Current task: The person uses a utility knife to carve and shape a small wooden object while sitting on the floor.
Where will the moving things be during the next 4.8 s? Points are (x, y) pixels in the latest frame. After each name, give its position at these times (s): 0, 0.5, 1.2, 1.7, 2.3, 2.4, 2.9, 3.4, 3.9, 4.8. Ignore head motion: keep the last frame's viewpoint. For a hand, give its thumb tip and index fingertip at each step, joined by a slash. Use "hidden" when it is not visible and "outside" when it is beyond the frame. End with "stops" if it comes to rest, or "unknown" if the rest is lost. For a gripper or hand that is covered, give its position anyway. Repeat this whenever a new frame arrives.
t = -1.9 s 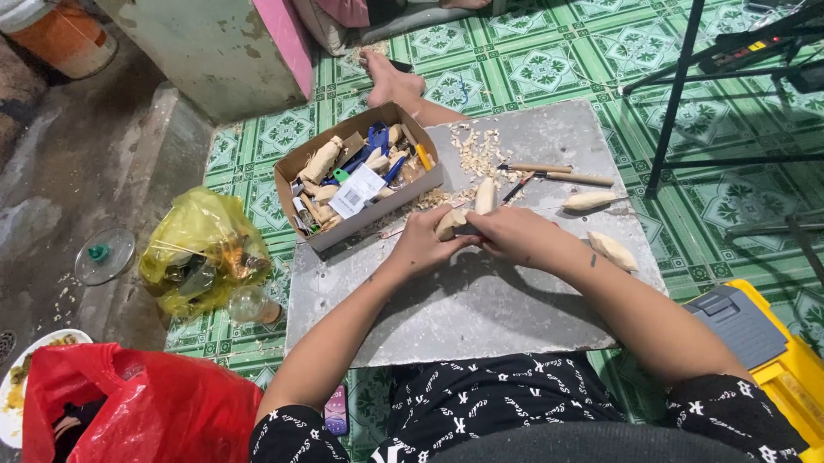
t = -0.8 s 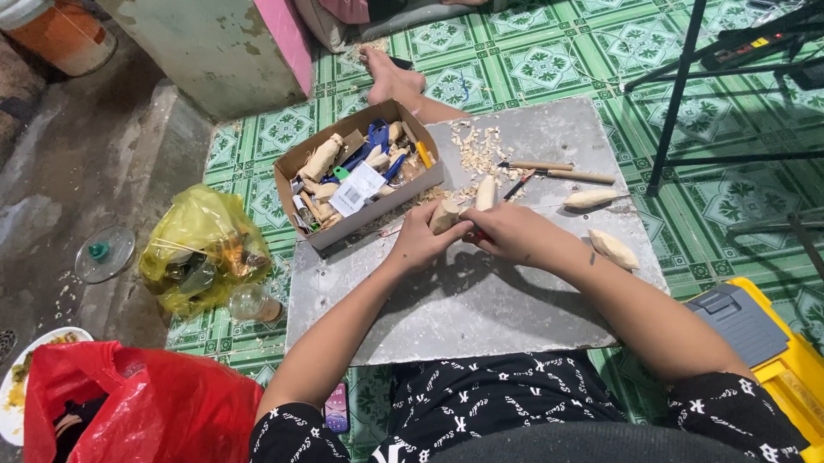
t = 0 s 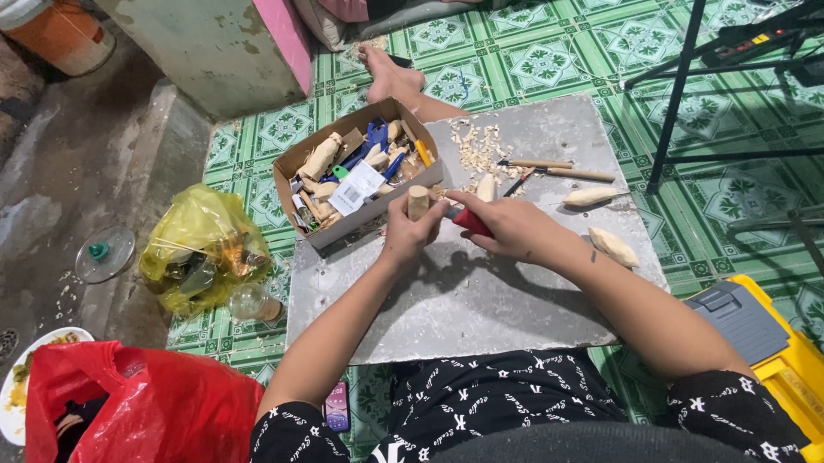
small pale wooden carving block: (418, 203) (408, 196) (432, 203) (436, 204) (437, 203) (437, 203) (439, 204) (441, 204) (444, 204) (446, 209)
left hand: (447, 202)/(440, 209) (435, 192)/(425, 195) (460, 214)/(451, 199) (457, 215)/(453, 204) (459, 215)/(453, 206) (458, 216)/(452, 207) (460, 215)/(453, 205) (464, 216)/(454, 206) (465, 218)/(454, 208) (465, 228)/(452, 218)
right hand: (474, 236)/(454, 196) (469, 229)/(459, 194) (470, 235)/(460, 207) (467, 234)/(463, 210) (472, 233)/(457, 195) (473, 232)/(457, 194) (472, 234)/(456, 193) (474, 234)/(457, 195) (475, 234)/(462, 204) (475, 240)/(479, 225)

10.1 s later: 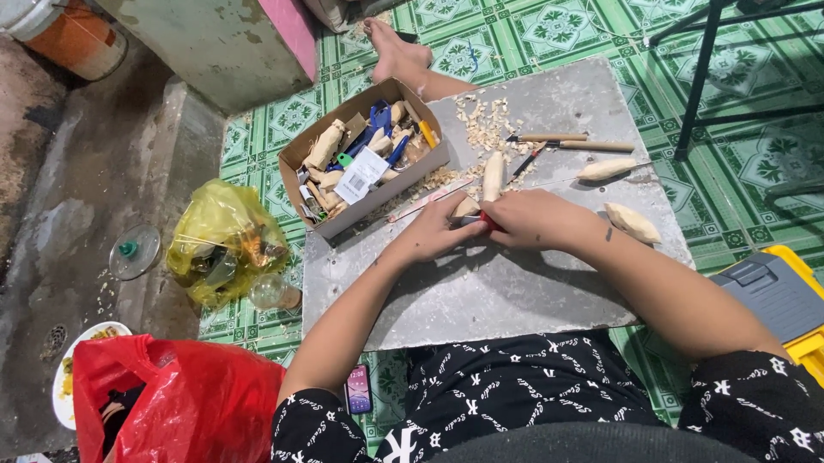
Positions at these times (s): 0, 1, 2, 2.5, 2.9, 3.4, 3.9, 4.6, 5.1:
small pale wooden carving block: (465, 208) (465, 209) (464, 207) (452, 197) (449, 197) (446, 198) (437, 193) (448, 198) (451, 201)
red-handled utility knife: (487, 221) (488, 222) (488, 220) (483, 205) (482, 206) (482, 205) (478, 200) (482, 207) (483, 209)
left hand: (484, 226)/(468, 217) (485, 226)/(468, 217) (484, 229)/(472, 213) (479, 214)/(471, 197) (479, 207)/(464, 206) (481, 211)/(457, 210) (475, 201)/(455, 203) (480, 208)/(462, 203) (484, 215)/(462, 205)
right hand: (497, 231)/(500, 222) (497, 233)/(502, 223) (496, 229)/(499, 219) (487, 217)/(495, 204) (487, 220)/(495, 204) (489, 220)/(494, 203) (484, 213)/(483, 192) (486, 221)/(490, 204) (490, 220)/(495, 204)

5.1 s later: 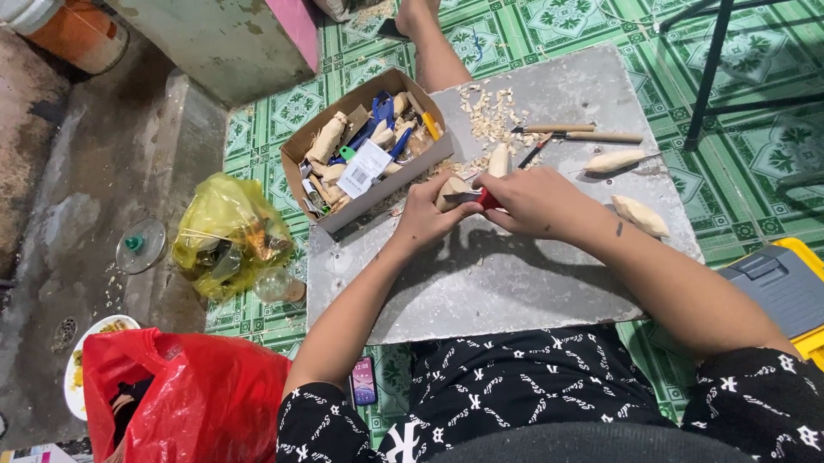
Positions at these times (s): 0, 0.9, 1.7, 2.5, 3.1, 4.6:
small pale wooden carving block: (452, 192) (457, 191) (462, 194) (466, 196) (467, 199) (470, 204)
red-handled utility knife: (485, 199) (489, 203) (490, 207) (492, 209) (492, 210) (495, 216)
left hand: (486, 205)/(463, 195) (485, 207)/(468, 195) (488, 212)/(472, 202) (489, 216)/(473, 204) (490, 218)/(474, 205) (489, 222)/(477, 208)
right hand: (493, 211)/(497, 195) (491, 215)/(499, 202) (496, 217)/(501, 207) (501, 220)/(501, 210) (500, 223)/(504, 210) (504, 224)/(505, 217)

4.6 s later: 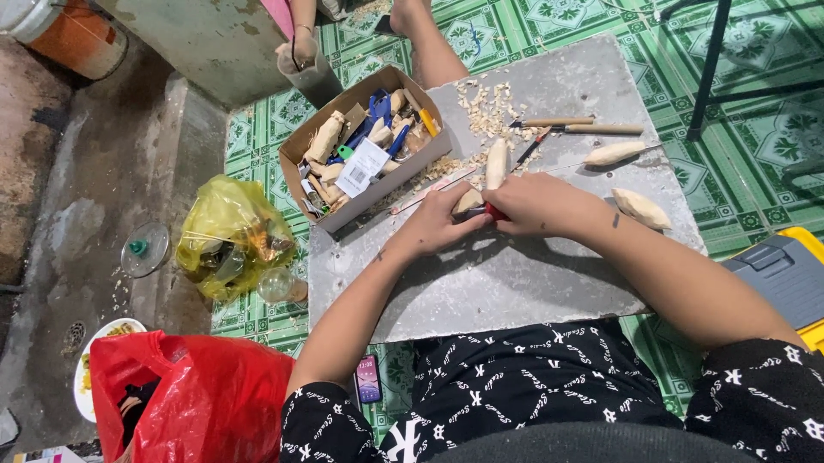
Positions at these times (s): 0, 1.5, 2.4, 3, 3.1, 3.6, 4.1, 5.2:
right hand: (502, 221)/(503, 213) (500, 224)/(502, 216) (495, 219)/(501, 210) (497, 219)/(501, 211) (497, 219)/(501, 209) (494, 218)/(501, 206) (498, 221)/(499, 213) (494, 211)/(494, 196)

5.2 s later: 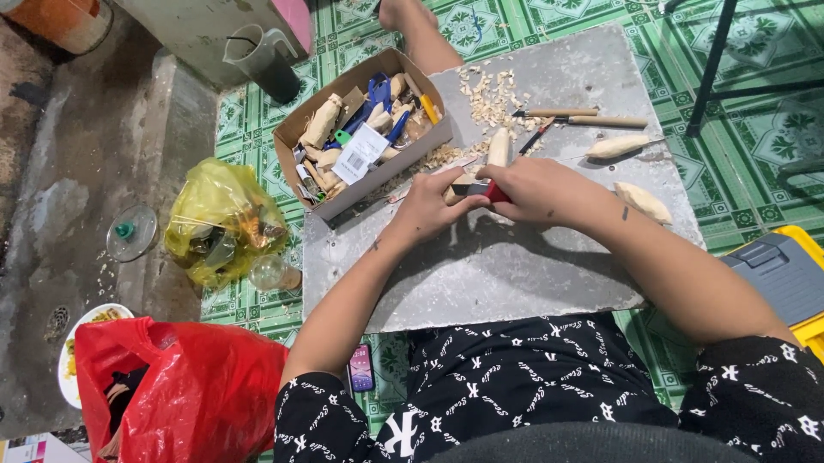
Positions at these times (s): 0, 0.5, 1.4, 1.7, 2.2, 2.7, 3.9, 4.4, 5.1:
small pale wooden carving block: (460, 186) (459, 186) (459, 181) (458, 183) (452, 183) (452, 181) (452, 180) (435, 172) (451, 176)
left hand: (487, 201)/(463, 194) (487, 201)/(468, 189) (488, 202)/(470, 181) (489, 205)/(467, 188) (489, 199)/(458, 188) (488, 196)/(463, 180) (488, 196)/(462, 185) (468, 172)/(448, 177) (475, 189)/(469, 166)
right hand: (496, 202)/(497, 187) (490, 201)/(498, 188) (492, 202)/(501, 190) (495, 204)/(500, 194) (494, 203)/(495, 185) (490, 199)/(487, 176) (495, 200)/(483, 171) (486, 191)/(472, 158) (485, 199)/(471, 163)

